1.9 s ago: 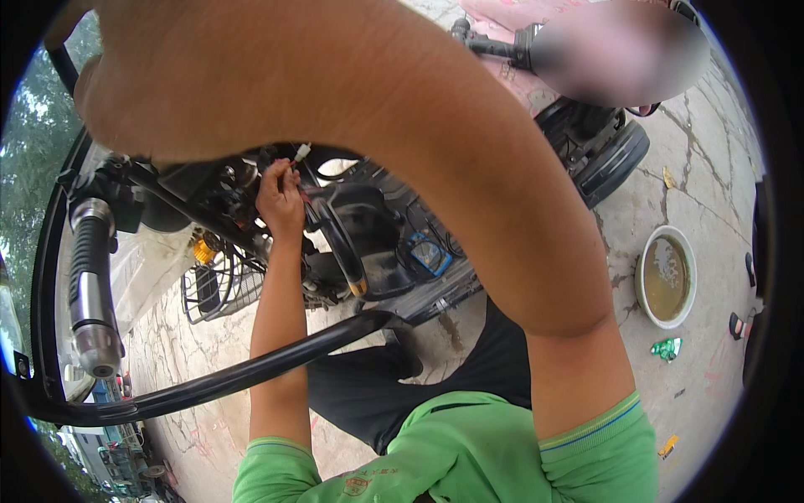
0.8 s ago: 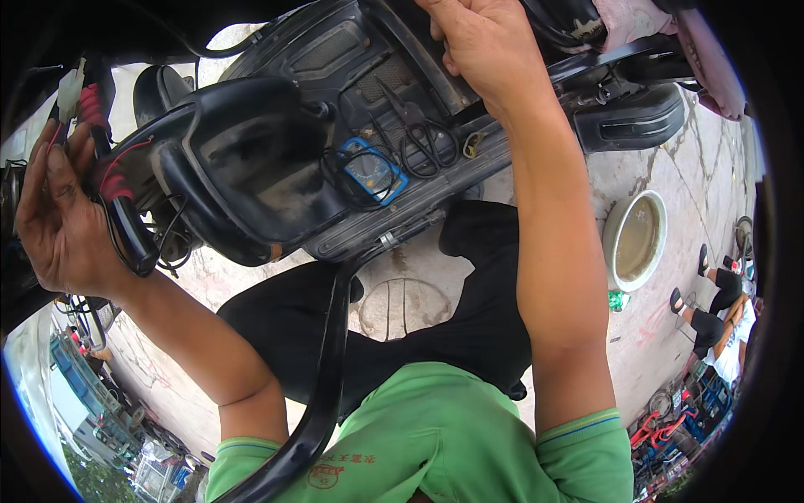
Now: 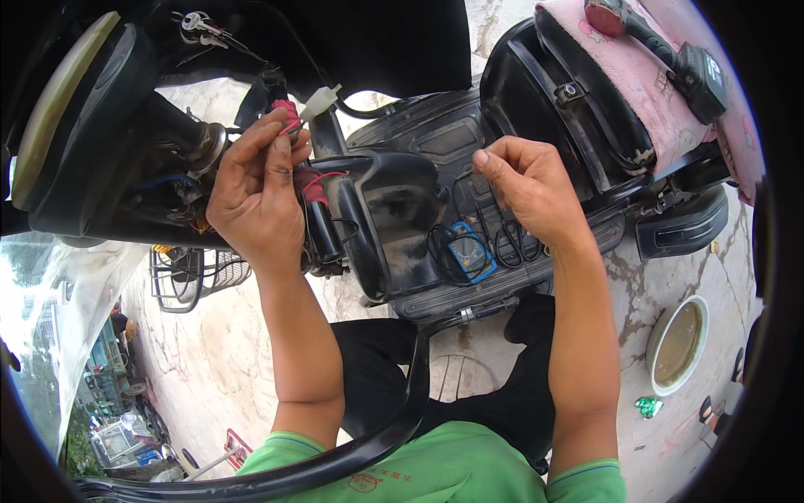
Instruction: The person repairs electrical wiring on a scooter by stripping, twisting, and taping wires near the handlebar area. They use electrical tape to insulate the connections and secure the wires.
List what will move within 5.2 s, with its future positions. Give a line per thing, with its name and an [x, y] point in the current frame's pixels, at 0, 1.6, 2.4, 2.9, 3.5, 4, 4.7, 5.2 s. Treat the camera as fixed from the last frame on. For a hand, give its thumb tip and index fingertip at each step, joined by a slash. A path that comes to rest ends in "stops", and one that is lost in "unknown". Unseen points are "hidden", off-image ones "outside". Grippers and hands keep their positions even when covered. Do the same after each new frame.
white plug connector with short wires: [319, 102] [281, 70] stops
thin red wire: [324, 176] [339, 201] [345, 168] [335, 148] [338, 142] [354, 122] [384, 88] [385, 90]
thin black wire: [347, 226] [349, 217] [339, 205] [333, 198] [344, 207] [335, 204] [329, 196] [288, 202]
left hand: [283, 137]/[277, 119] [322, 206]/[319, 191] [281, 268]/[265, 242] [338, 238]/[309, 223] [332, 238]/[318, 220] [307, 230]/[300, 217] [314, 240]/[294, 233] [288, 237]/[277, 240]
right hand: [476, 156]/[480, 176] [377, 194]/[376, 190] [380, 164]/[378, 159] [359, 133]/[356, 121] [362, 130]/[363, 121] [381, 102]/[392, 105] [425, 74]/[438, 87] [429, 78]/[444, 92]

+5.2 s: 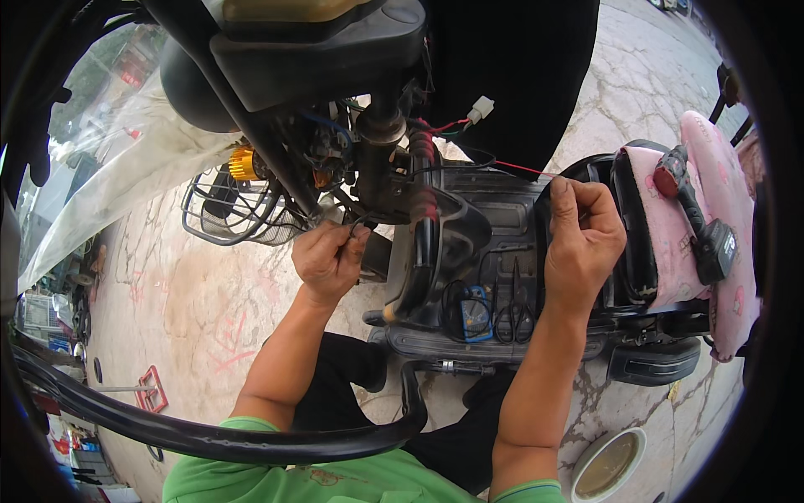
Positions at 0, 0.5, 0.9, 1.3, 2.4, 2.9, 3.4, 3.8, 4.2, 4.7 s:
white plug connector with short wires: [480, 111] [480, 111] [480, 111] [480, 111] [480, 111] [480, 111] [480, 111] [480, 111] [480, 111] [469, 123]
thin red wire: [520, 167] [518, 165] [510, 171] [496, 194] [467, 216] [488, 206] [496, 189] [447, 231] [434, 244] hidden
thin black wire: [383, 201] [385, 208] [384, 205] [419, 217] [426, 219] [444, 238] [426, 225] [417, 218] [418, 188] [427, 174]
left hand: [368, 230]/[356, 227] [371, 222]/[363, 215] [378, 224]/[371, 211] [396, 230]/[370, 188] [427, 230]/[424, 203] [429, 280]/[427, 264] [406, 243]/[403, 222] [404, 203]/[422, 197] [421, 182]/[425, 181] [429, 184]/[433, 170]
right hand: [557, 179]/[557, 192] [554, 179]/[554, 187] [544, 185]/[545, 189] [527, 209]/[531, 213] [502, 233]/[502, 231] [524, 205]/[520, 208] [538, 190]/[529, 191] [476, 253]/[471, 248] [448, 271]/[452, 265] [448, 174]/[442, 156]

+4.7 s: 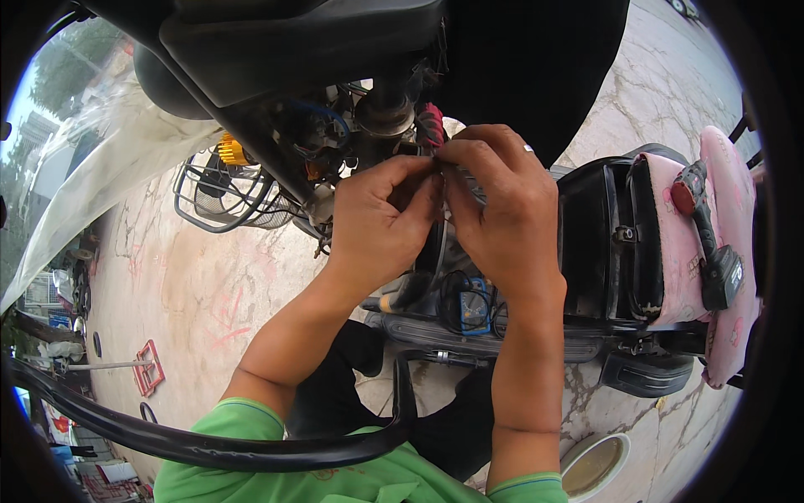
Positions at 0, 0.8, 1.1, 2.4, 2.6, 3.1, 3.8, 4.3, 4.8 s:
white plug connector with short wires: [491, 137] [463, 142] [465, 147] [453, 175] [461, 182] stops
thin black wire: [436, 170] [383, 243] hidden [417, 184] [418, 187] [420, 179] stops
left hand: [437, 179]/[442, 163] [495, 288]/[487, 203] [474, 275]/[465, 192] [414, 175]/[418, 161] stops
right hand: [459, 170]/[454, 150] [477, 152]/[478, 136] [472, 152]/[472, 139] [442, 174]/[440, 159] [449, 176]/[446, 155] [454, 176]/[445, 153] unknown

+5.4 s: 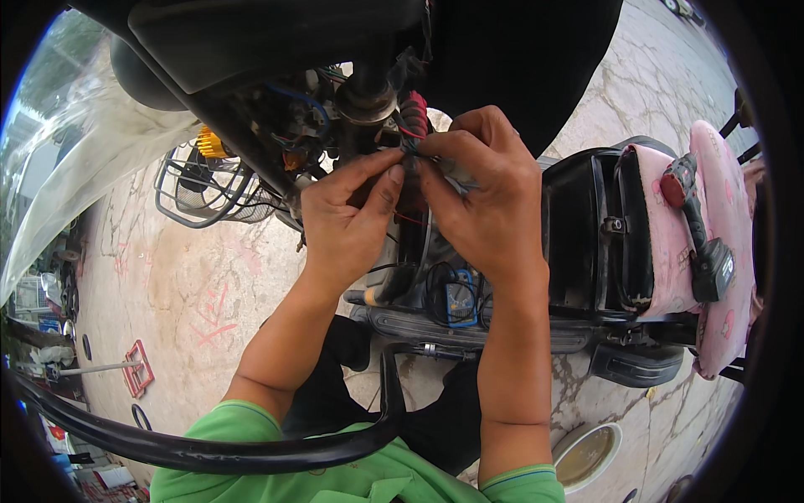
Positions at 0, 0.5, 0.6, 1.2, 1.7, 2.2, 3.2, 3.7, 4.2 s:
white plug connector with short wires: [452, 174] [443, 172] [442, 173] [442, 176] [414, 151] [450, 183] [453, 180] [462, 177] [468, 173]
thin black wire: [404, 170] [399, 172] [398, 174] [405, 175] [402, 179] [380, 244] [385, 246] [413, 165] [418, 157]
strip of black electrical tape: [410, 155] [405, 160] [405, 161] [409, 161] [413, 161] [401, 172] [416, 163] [424, 159] [424, 151]
left hand: [398, 172]/[401, 154] [391, 171]/[396, 160] [391, 172]/[395, 161] [394, 177]/[403, 157] [387, 173]/[391, 167] [384, 171]/[390, 163] [401, 168]/[403, 156] [407, 156]/[416, 140] [415, 151]/[414, 139]
right hand: [439, 163]/[434, 141] [424, 168]/[421, 158] [424, 169]/[421, 158] [426, 164]/[430, 151] [434, 140]/[430, 151] [431, 176]/[432, 154] [436, 171]/[436, 156] [435, 177]/[434, 157] [443, 161]/[442, 149]

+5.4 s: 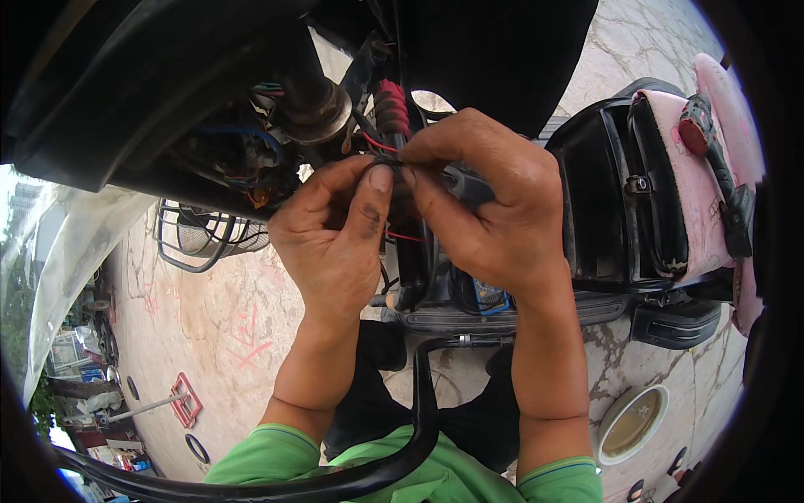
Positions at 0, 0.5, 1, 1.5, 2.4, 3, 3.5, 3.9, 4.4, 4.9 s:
white plug connector with short wires: [450, 180] [439, 192] [421, 193] [433, 178] [431, 205] [455, 219] [430, 190] [430, 182] [398, 170] [419, 185]
thin black wire: [383, 268] [385, 186] [373, 230] [360, 276] [368, 273] [365, 274] [374, 282] [369, 272] [361, 281] [371, 272]
strip of black electrical tape: [392, 163] [381, 171] [383, 175] [385, 178] [388, 177] [392, 188] [387, 176] [395, 173] [384, 182] [383, 178]
left hand: [383, 173]/[378, 159] [372, 185]/[369, 166] [368, 194]/[374, 169] [370, 181]/[374, 177] [367, 175]/[370, 175] [366, 174]/[372, 180] [387, 184]/[380, 163] [387, 179]/[378, 158] [377, 192]/[376, 189] [370, 177]/[374, 172]
right hand: [423, 174]/[417, 158] [412, 177]/[407, 161] [405, 178]/[406, 164] [403, 179]/[408, 181] [411, 182]/[412, 172] [424, 186]/[423, 168] [408, 191]/[413, 165] [423, 187]/[418, 170] [416, 182]/[409, 163] [410, 183]/[410, 171]

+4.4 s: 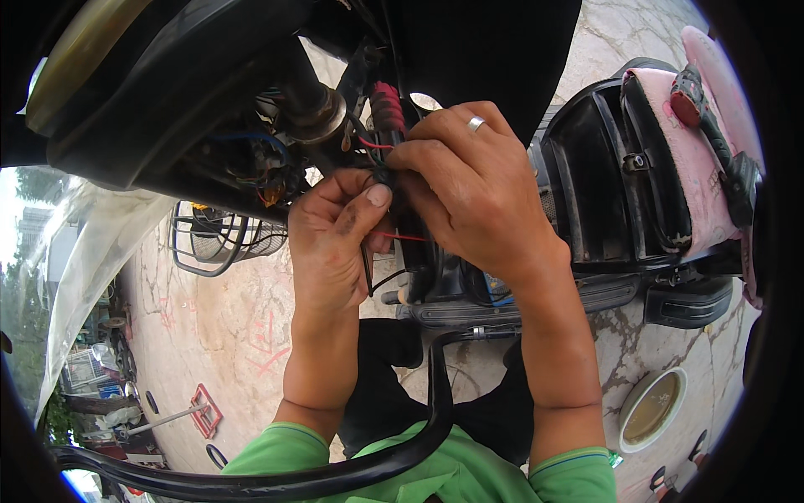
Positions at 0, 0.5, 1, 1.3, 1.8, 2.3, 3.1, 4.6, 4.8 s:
white plug connector with short wires: [396, 163] [416, 176] [418, 194] [416, 191] [433, 188] [410, 178] [418, 179] [413, 176] [420, 178]
thin black wire: [368, 270] [377, 262] [384, 262] [380, 262] [380, 254] [386, 260] [385, 267] [346, 281] [351, 274]
strip of black electrical tape: [383, 176] [382, 172] [391, 161] [391, 159] [419, 161] [383, 164] [388, 178] [391, 206] [378, 172]
left hand: [378, 185]/[377, 183] [370, 172]/[374, 168] [365, 161]/[373, 160] [361, 161]/[371, 158] [370, 160]/[371, 151] [369, 166]/[371, 140] [380, 186]/[378, 182] [350, 186]/[377, 206] [358, 180]/[377, 179]
right hand: [414, 174]/[404, 156] [407, 175]/[406, 163] [406, 154]/[404, 167] [411, 150]/[410, 163] [431, 143]/[439, 136] [410, 173]/[404, 153] [414, 181]/[407, 163] [406, 218]/[414, 196] [428, 167]/[433, 160]

